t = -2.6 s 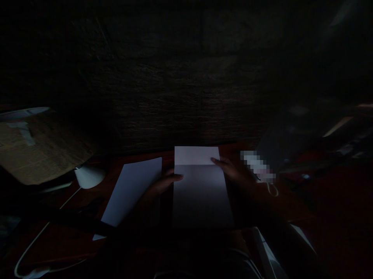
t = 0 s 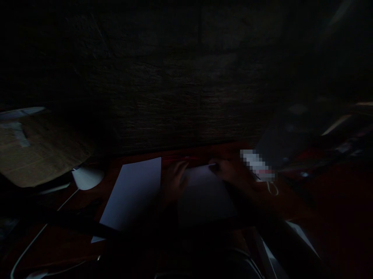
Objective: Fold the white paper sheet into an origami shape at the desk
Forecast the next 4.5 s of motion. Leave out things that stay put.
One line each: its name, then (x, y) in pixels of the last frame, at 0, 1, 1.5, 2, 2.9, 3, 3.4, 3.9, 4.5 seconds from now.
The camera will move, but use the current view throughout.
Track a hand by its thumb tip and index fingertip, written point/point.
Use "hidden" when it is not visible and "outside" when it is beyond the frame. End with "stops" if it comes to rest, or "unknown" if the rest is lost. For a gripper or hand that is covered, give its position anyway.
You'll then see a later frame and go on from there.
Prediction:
right hand: (211, 166)/(208, 165) (192, 185)/(191, 168) (189, 185)/(192, 173) (193, 180)/(199, 170) (195, 175)/(200, 170) (197, 172)/(202, 169) (211, 161)/(214, 163) (211, 162)/(215, 165) (206, 180)/(201, 164)

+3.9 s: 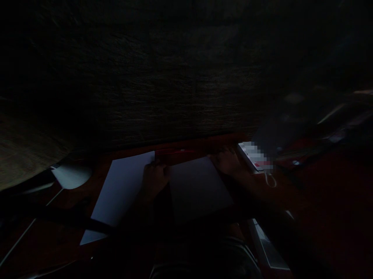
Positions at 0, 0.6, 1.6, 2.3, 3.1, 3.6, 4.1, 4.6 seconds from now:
creased white paper sheet: (199, 188) (198, 189) (197, 187) (194, 161) (193, 148) (185, 142) (181, 144) (184, 148)
left hand: (168, 167)/(168, 171) (171, 168)/(171, 164) (177, 170)/(177, 173) (173, 165)/(172, 164) unknown
right hand: (208, 154)/(212, 158) (202, 173)/(197, 157) (202, 173)/(198, 159) (217, 144)/(218, 146) (219, 142)/(222, 145) (215, 146)/(215, 144) (213, 153)/(213, 150) (213, 148)/(212, 149)

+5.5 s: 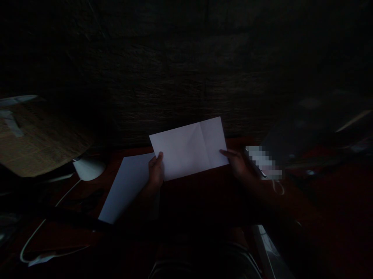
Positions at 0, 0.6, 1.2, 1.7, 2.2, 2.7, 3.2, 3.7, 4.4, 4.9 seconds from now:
creased white paper sheet: (190, 149) (190, 149) (191, 148) (191, 148) (192, 150) (179, 154) (185, 159) (188, 161) (195, 171) (196, 170)
left hand: (163, 152)/(165, 154) (163, 152)/(164, 155) (163, 152)/(166, 156) (163, 152)/(166, 156) (164, 152)/(168, 154) (173, 154)/(177, 152) (183, 165)/(182, 158) (183, 161)/(182, 163) (187, 168)/(187, 168) (187, 168)/(187, 169)
right hand: (219, 151)/(219, 151) (219, 151)/(219, 152) (220, 150)/(220, 152) (221, 150)/(220, 151) (220, 150)/(218, 151) (192, 179)/(185, 164) (198, 166)/(201, 147) (198, 165)/(200, 162) (200, 164)/(198, 158) (200, 164)/(199, 157)

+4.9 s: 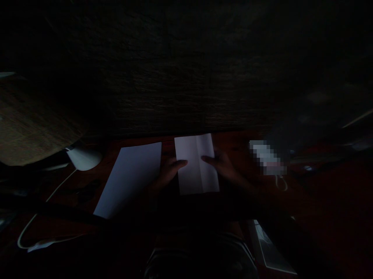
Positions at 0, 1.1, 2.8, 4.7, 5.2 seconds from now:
left hand: (188, 161)/(187, 162) (186, 156)/(186, 159) (193, 167)/(194, 153) stops
right hand: (202, 157)/(200, 149) (198, 164)/(198, 148) (205, 165)/(200, 153) stops

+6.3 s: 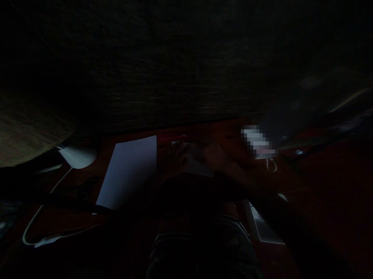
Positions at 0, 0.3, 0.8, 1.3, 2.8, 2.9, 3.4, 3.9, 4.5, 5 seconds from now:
red knife sheath: (171, 137) (171, 137) (171, 137) (171, 137) (171, 137) (171, 137) (171, 137) (171, 137) (171, 137) (170, 125)
left hand: (186, 160)/(189, 146) (188, 165)/(187, 146) (189, 161)/(189, 146) (187, 160)/(189, 146) (188, 162)/(188, 146) (189, 162)/(185, 144) (188, 157)/(179, 142) (188, 161)/(184, 144) (189, 161)/(184, 145) (172, 144)/(167, 127)
right hand: (190, 157)/(187, 143) (176, 171)/(180, 147) (193, 162)/(195, 145) (196, 160)/(199, 143) (187, 162)/(194, 142) (189, 162)/(195, 143) (196, 160)/(205, 144) (197, 160)/(204, 144) (192, 139)/(194, 132) (192, 134)/(193, 128)

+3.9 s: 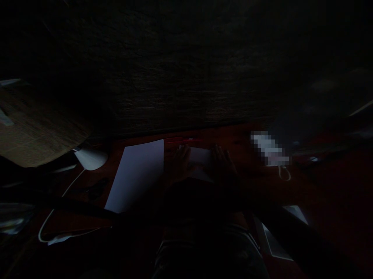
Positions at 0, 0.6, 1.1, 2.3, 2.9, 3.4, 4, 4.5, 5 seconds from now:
red-handled knife: (198, 139) (198, 139) (200, 135) (237, 153) (253, 169) (258, 173) (241, 166) (236, 164) (235, 163)
red knife sheath: (178, 141) (178, 141) (178, 129) hidden (97, 178) stops
left hand: (195, 165)/(191, 149) (196, 165)/(191, 149) (180, 148)/(175, 132) unknown
right hand: (203, 165)/(212, 149) (199, 143)/(202, 137) (199, 139)/(201, 133) (243, 156)/(239, 156) (264, 177)/(263, 173) (266, 189)/(260, 174) (240, 170)/(239, 165) stops

